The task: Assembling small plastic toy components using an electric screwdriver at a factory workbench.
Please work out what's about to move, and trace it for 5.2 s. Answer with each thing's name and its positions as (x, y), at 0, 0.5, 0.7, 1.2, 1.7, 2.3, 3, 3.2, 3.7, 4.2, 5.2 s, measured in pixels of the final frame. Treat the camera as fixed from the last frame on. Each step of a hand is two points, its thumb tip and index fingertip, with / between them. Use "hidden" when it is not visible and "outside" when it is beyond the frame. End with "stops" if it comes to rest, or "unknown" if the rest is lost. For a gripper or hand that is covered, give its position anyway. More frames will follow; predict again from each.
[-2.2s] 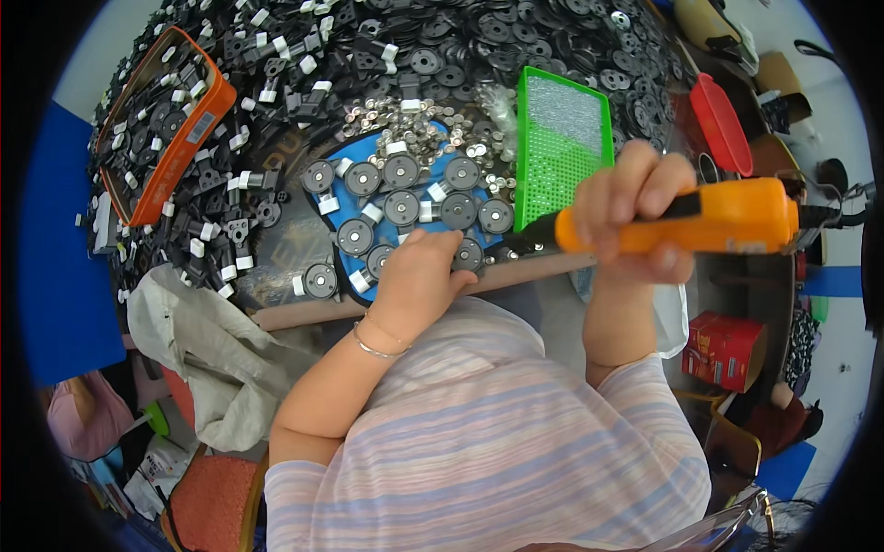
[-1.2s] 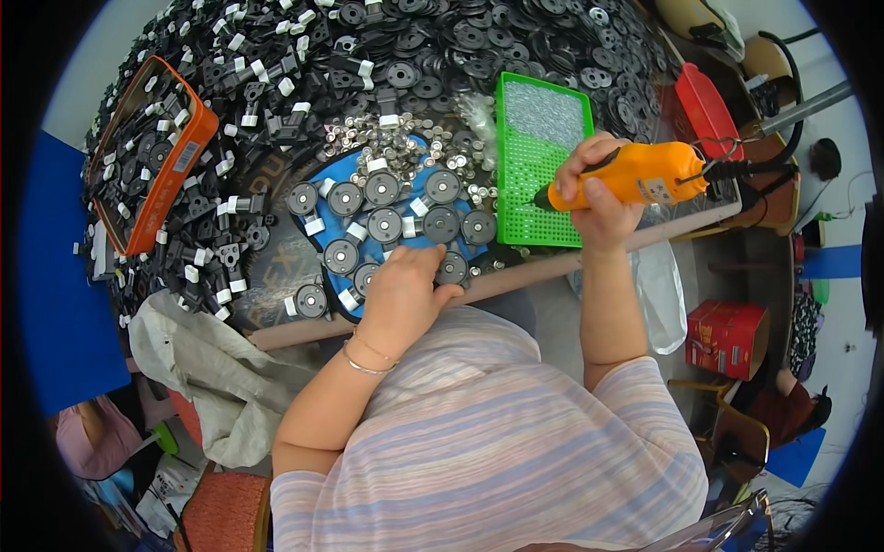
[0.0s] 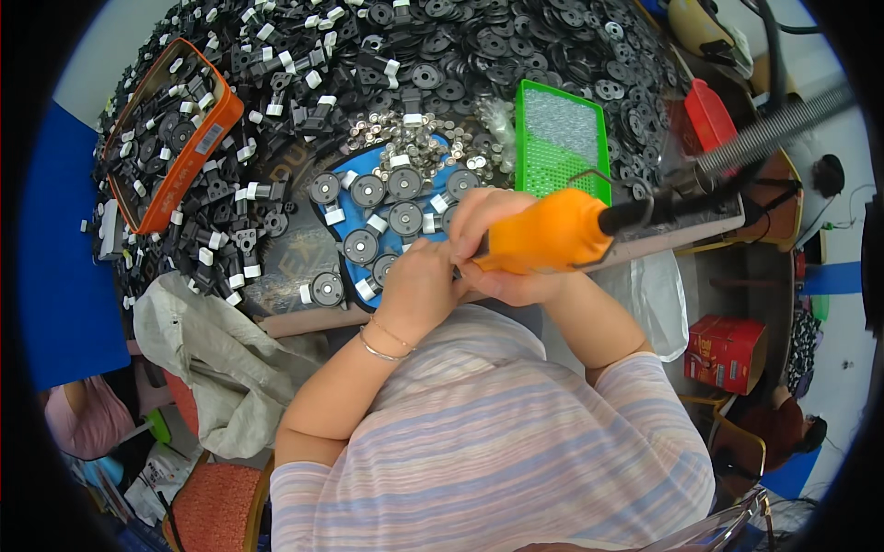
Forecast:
orange electric screwdriver: (541, 235) (648, 178) (635, 173) (637, 170) (631, 191) (609, 180) (630, 178) (633, 177) (618, 194) (612, 196) (638, 170)
left hand: (471, 279)/(458, 259) (475, 273)/(458, 234) (490, 249)/(488, 205) (490, 250)/(490, 212) stops
right hand: (467, 281)/(469, 255) (597, 180)/(612, 152) (589, 178)/(597, 148) (583, 176)/(594, 150) (572, 209)/(574, 169) (559, 214)/(552, 174) (575, 191)/(579, 161) (577, 193)/(580, 160) (554, 223)/(553, 180) (545, 229)/(544, 187) (585, 174)/(596, 148)

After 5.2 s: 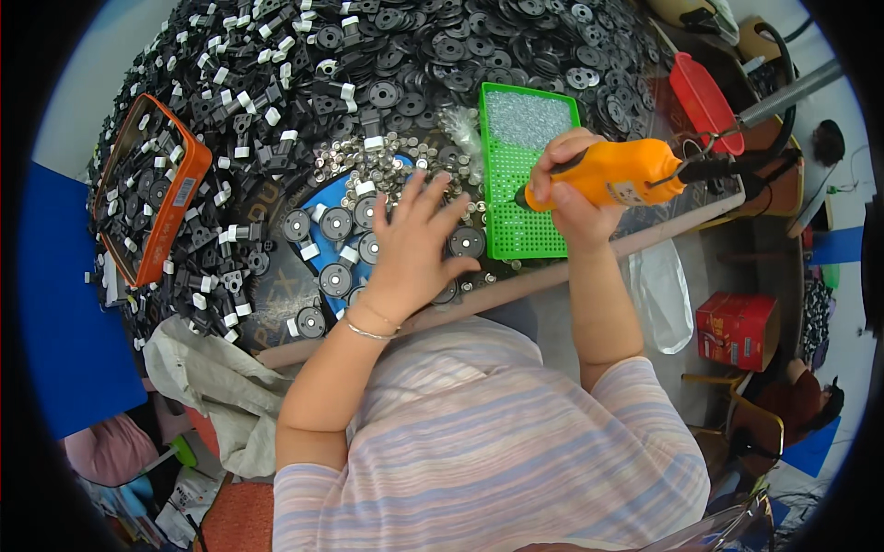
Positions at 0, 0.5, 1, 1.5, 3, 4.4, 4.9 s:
orange electric screwdriver: (608, 175) (606, 172) (605, 172) (534, 152) (503, 157) (627, 159) (506, 170)
left hand: (465, 261)/(461, 203) (431, 228)/(429, 184) (426, 237)/(428, 198) stops
right hand: (547, 187)/(557, 155) (544, 182)/(556, 151) (544, 183)/(555, 156) (461, 191)/(463, 146) (429, 200)/(435, 166) (580, 174)/(572, 131) (427, 212)/(430, 169)

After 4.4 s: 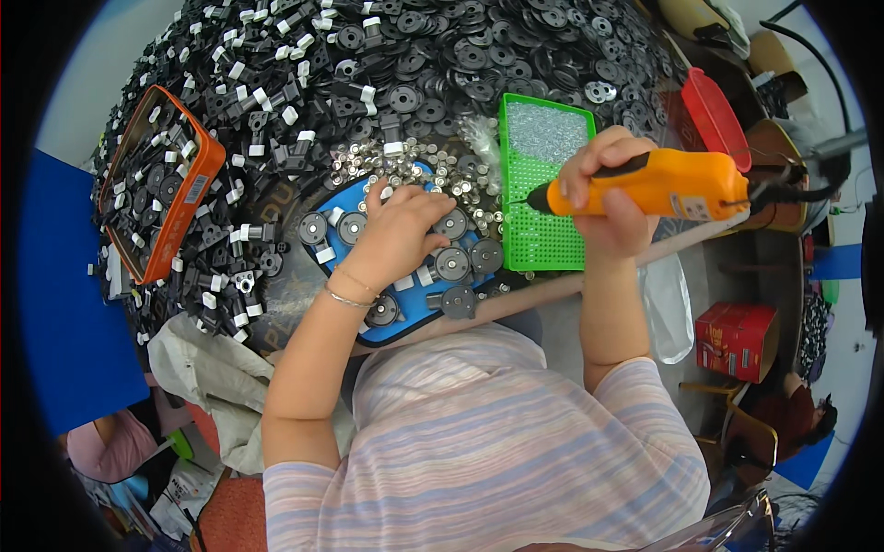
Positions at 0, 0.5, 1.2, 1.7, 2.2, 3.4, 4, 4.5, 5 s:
orange electric screwdriver: (649, 186) (535, 191) (611, 198) (630, 165) (626, 163) (427, 143) (448, 131) (644, 168) (627, 161)
left hand: (442, 241)/(452, 205) (440, 242)/(451, 206) (440, 241)/(452, 206) (441, 241)/(451, 205) (439, 243)/(449, 193) (408, 230)/(392, 205) (407, 229)/(393, 205) (395, 238)/(378, 203) (405, 247)/(400, 209)
right hand: (605, 199)/(599, 155) (456, 227)/(460, 185) (528, 228)/(526, 172) (577, 168)/(585, 141) (576, 166)/(591, 141) (368, 187)/(369, 153) (380, 190)/(376, 144) (602, 159)/(618, 136) (581, 152)/(601, 131)

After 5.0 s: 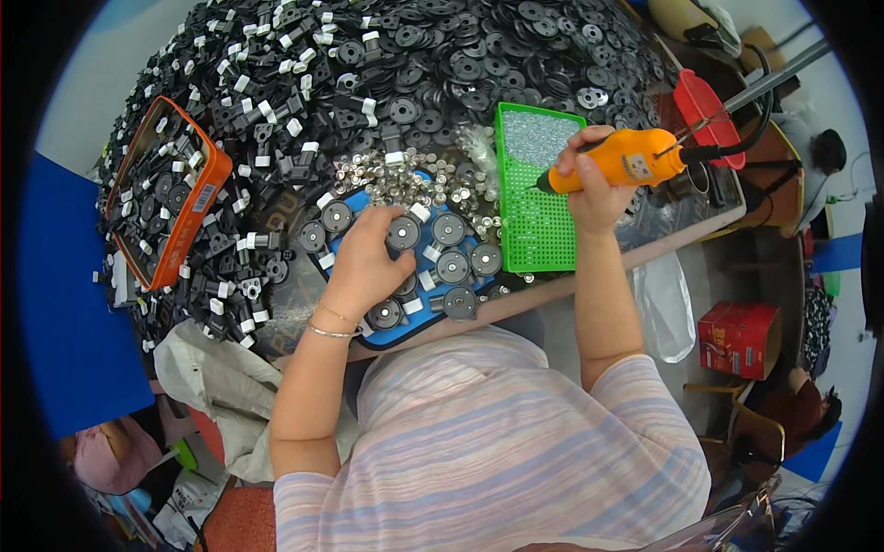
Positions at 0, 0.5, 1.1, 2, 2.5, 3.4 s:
orange electric screwdriver: (617, 161) (629, 163) (584, 267) (647, 266) (641, 225) (649, 232)
black round toy assembly with white tab: (402, 233) (410, 244) (437, 253) (330, 219) hidden hidden
left hand: (407, 253)/(401, 216) (423, 264)/(420, 217) (454, 273)/(448, 218) (350, 229)/(323, 191) (391, 237)/(380, 199) (252, 180)/(227, 146)
right hand: (573, 156)/(591, 135) (594, 161)/(606, 138) (550, 301)/(537, 233) (658, 313)/(649, 244) (632, 239)/(626, 192) (637, 245)/(635, 202)

